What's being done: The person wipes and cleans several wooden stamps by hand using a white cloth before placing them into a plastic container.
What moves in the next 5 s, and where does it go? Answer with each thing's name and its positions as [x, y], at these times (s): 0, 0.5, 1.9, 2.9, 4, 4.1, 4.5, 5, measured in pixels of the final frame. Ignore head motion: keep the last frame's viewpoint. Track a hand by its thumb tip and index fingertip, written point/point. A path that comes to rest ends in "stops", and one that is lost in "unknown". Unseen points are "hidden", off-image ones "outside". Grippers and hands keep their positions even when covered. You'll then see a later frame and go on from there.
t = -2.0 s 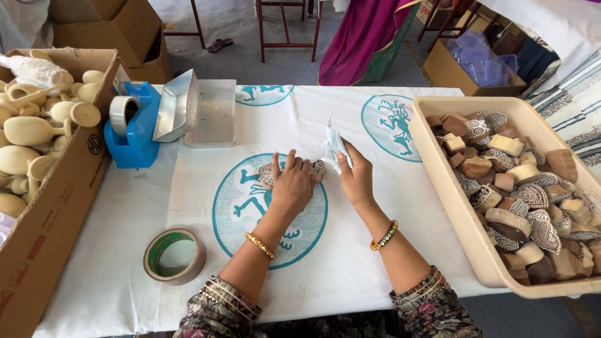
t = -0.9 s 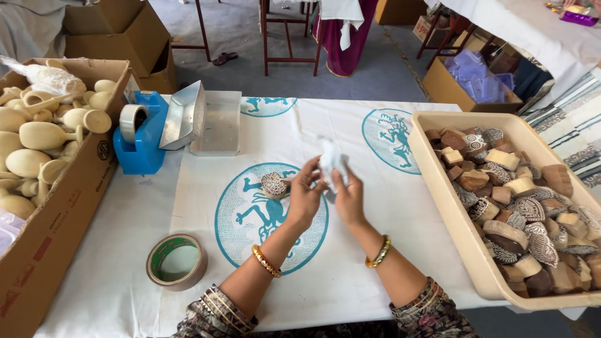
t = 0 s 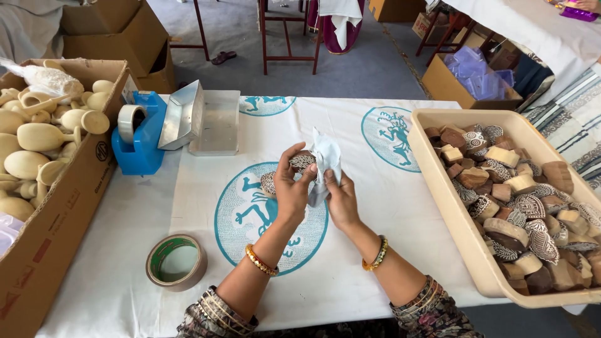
white cloth: [325, 164] [325, 167] [328, 170] [309, 175] [333, 170] stops
carved wooden stamp: [302, 161] [307, 169] [312, 166] [281, 152] [307, 197] [305, 198] [309, 193] [305, 196]
round carved wooden stamp: [269, 183] [269, 183] [269, 183] [269, 183] [293, 189] [295, 190] [280, 189] [280, 189]
left hand: [320, 168]/[307, 145] [306, 173]/[311, 159] [322, 177]/[315, 152] [282, 153]/[278, 145] [277, 203]/[295, 173] [283, 204]/[294, 175] [266, 274]/[276, 218] outside
right hand: [331, 171]/[318, 166] [326, 171]/[319, 164] [329, 169]/[318, 167] [309, 197]/[311, 164] [307, 212]/[304, 173] [306, 211]/[303, 176] [302, 210]/[301, 173] [306, 195]/[304, 173]

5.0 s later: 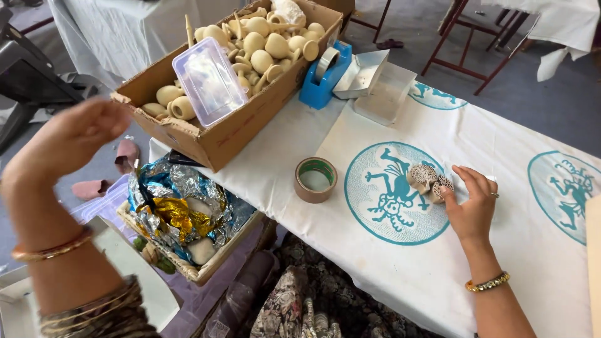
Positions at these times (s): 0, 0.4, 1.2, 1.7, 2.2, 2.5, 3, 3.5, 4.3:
carved wooden stamp: [441, 189] [440, 182] [437, 182] [437, 181] [428, 179] stops
single metal tray: [131, 277] [131, 277] [131, 277] [96, 275] [113, 215] [147, 217] [161, 215] [170, 207] [106, 114]
stack of metal trays: [17, 305] [17, 305] [17, 305] [17, 305] [17, 305] [17, 305] [42, 301] [81, 219] [46, 149]
left hand: [121, 129]/[127, 115] [26, 233]/[31, 233] [86, 268]/[52, 276] [35, 283]/[34, 292] [83, 209]/[78, 215] [36, 292]/outside [53, 321]/[50, 317] [106, 237]/[114, 231] [48, 196]/[86, 178]
right hand: [441, 189]/[452, 168] [440, 184]/[444, 171] [438, 188]/[440, 180] [446, 188]/[444, 180] [188, 265]/[183, 189] [197, 223]/[194, 193] [203, 217]/[205, 191] [201, 210]/[200, 187] [209, 167]/[215, 125]

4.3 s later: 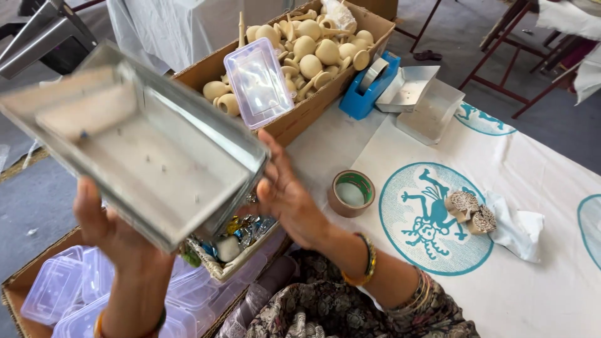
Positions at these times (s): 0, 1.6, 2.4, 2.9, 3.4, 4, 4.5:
carved wooden stamp: [482, 221] [482, 221] [479, 228] hidden hidden [497, 228] [494, 223]
round carved wooden stamp: [462, 205] [462, 205] [460, 211] hidden hidden [482, 213] [483, 210]
single metal tray: [178, 117] [272, 86] stops
stack of metal trays: [131, 158] [238, 77] stops
clear lidded plastic container: hidden hidden hidden [471, 218] [441, 216] [441, 216] [447, 205]
left hand: [95, 188]/[130, 171] [122, 249]/[105, 249] unknown
right hand: [265, 181]/[266, 133] [485, 186]/[497, 162] [450, 230]/[469, 200] [453, 223]/[467, 201] [460, 245]/[478, 199] [473, 232]/[485, 197] [443, 238]/[469, 195]

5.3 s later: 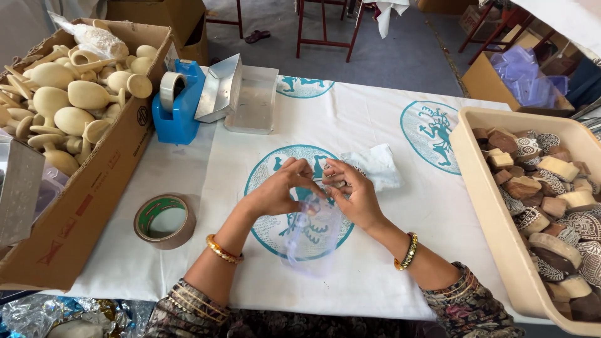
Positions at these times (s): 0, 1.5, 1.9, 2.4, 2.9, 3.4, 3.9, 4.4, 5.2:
carved wooden stamp: [336, 176] [337, 187] [352, 178] [311, 216] [323, 224] [329, 223] stops
round carved wooden stamp: [330, 170] hidden [346, 174] [298, 218] [303, 227] stops
clear lidded plastic container: [312, 225] [300, 188] [300, 188] [308, 191] [308, 195] [308, 205] [306, 208] [306, 208] [317, 201]
left hand: [306, 213]/[323, 192] [284, 163]/[272, 154] [279, 162]/[280, 151] [290, 169]/[288, 162] [295, 175]/[294, 175] [283, 191]/[298, 179] [295, 193]/[291, 165] [263, 158]/[244, 126] [305, 233]/[319, 182]
right hand: [330, 188]/[328, 160] [329, 196]/[333, 176] [339, 178]/[345, 158] [297, 220]/[289, 199] [308, 229]/[312, 203] [328, 219]/[337, 192] [309, 240]/[309, 202] [313, 244]/[299, 197] [322, 231]/[313, 190]

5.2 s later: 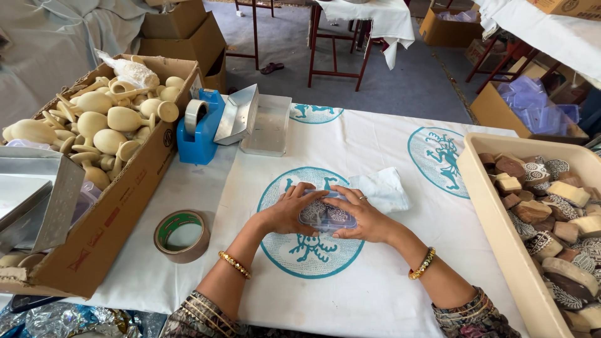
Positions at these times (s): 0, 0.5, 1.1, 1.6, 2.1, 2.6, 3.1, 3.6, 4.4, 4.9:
left hand: [316, 243]/[329, 194] [267, 158]/[244, 138] [315, 239]/[332, 191] [312, 240]/[333, 193] [311, 239]/[335, 193] [310, 238]/[334, 193] [194, 102]/[120, 90] [129, 64]/[25, 25] [308, 246]/[333, 186] [318, 236]/[335, 180]
right hand: [332, 241]/[323, 201] [331, 240]/[321, 200] [332, 235]/[323, 200] [341, 234]/[330, 196] [346, 222]/[338, 193] [335, 236]/[330, 203] [332, 230]/[323, 198] [331, 231]/[322, 198] [347, 223]/[340, 181] [375, 192]/[372, 178]

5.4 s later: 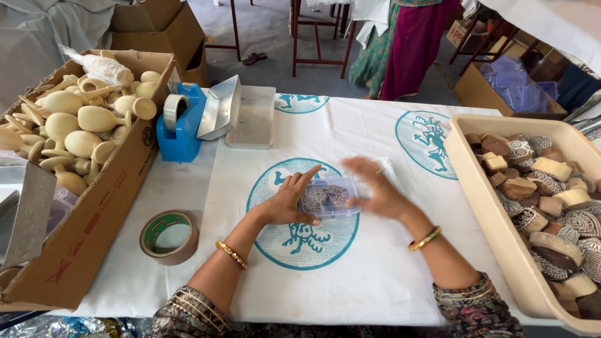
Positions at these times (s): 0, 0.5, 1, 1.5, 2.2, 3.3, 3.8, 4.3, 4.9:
left hand: [318, 231]/[319, 167] [318, 227]/[319, 169] [314, 208]/[316, 174] [315, 208]/[317, 178] [317, 209]/[320, 181] [314, 208]/[316, 181] [310, 196]/[309, 170] [311, 219]/[308, 174] [236, 309]/[251, 225]
right hand: [345, 216]/[337, 169] [362, 193]/[357, 174] [384, 250]/[386, 246] outside outside unknown

